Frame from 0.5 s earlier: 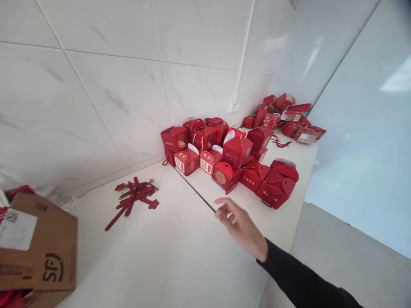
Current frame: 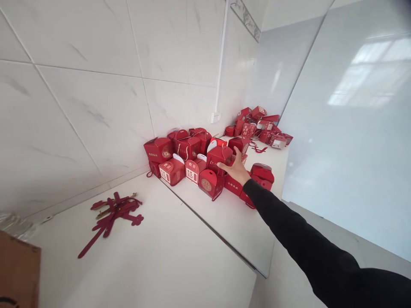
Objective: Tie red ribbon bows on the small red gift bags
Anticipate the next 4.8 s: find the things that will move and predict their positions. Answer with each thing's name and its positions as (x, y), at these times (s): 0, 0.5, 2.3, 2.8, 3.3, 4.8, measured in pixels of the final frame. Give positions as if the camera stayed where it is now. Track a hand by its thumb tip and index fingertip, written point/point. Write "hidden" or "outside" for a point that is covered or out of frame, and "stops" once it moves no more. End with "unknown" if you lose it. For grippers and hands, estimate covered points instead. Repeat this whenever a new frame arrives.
small red gift bag with cord handles: (221, 157) (191, 195) outside outside outside outside
right hand: (225, 156)/(228, 150) (196, 207)/(204, 169) (183, 291)/(180, 284) unknown

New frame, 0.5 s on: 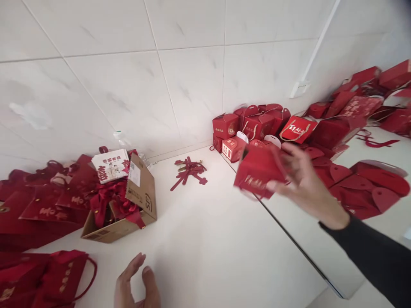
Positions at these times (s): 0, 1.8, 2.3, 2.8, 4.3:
small red gift bag with cord handles: (259, 170) (203, 245) (203, 245) (204, 244) (214, 247)
long red satin ribbon: hidden outside hidden hidden (245, 270)
left hand: (145, 266)/(138, 256) outside unknown
right hand: (267, 182)/(281, 146) (238, 242)/(233, 236) unknown

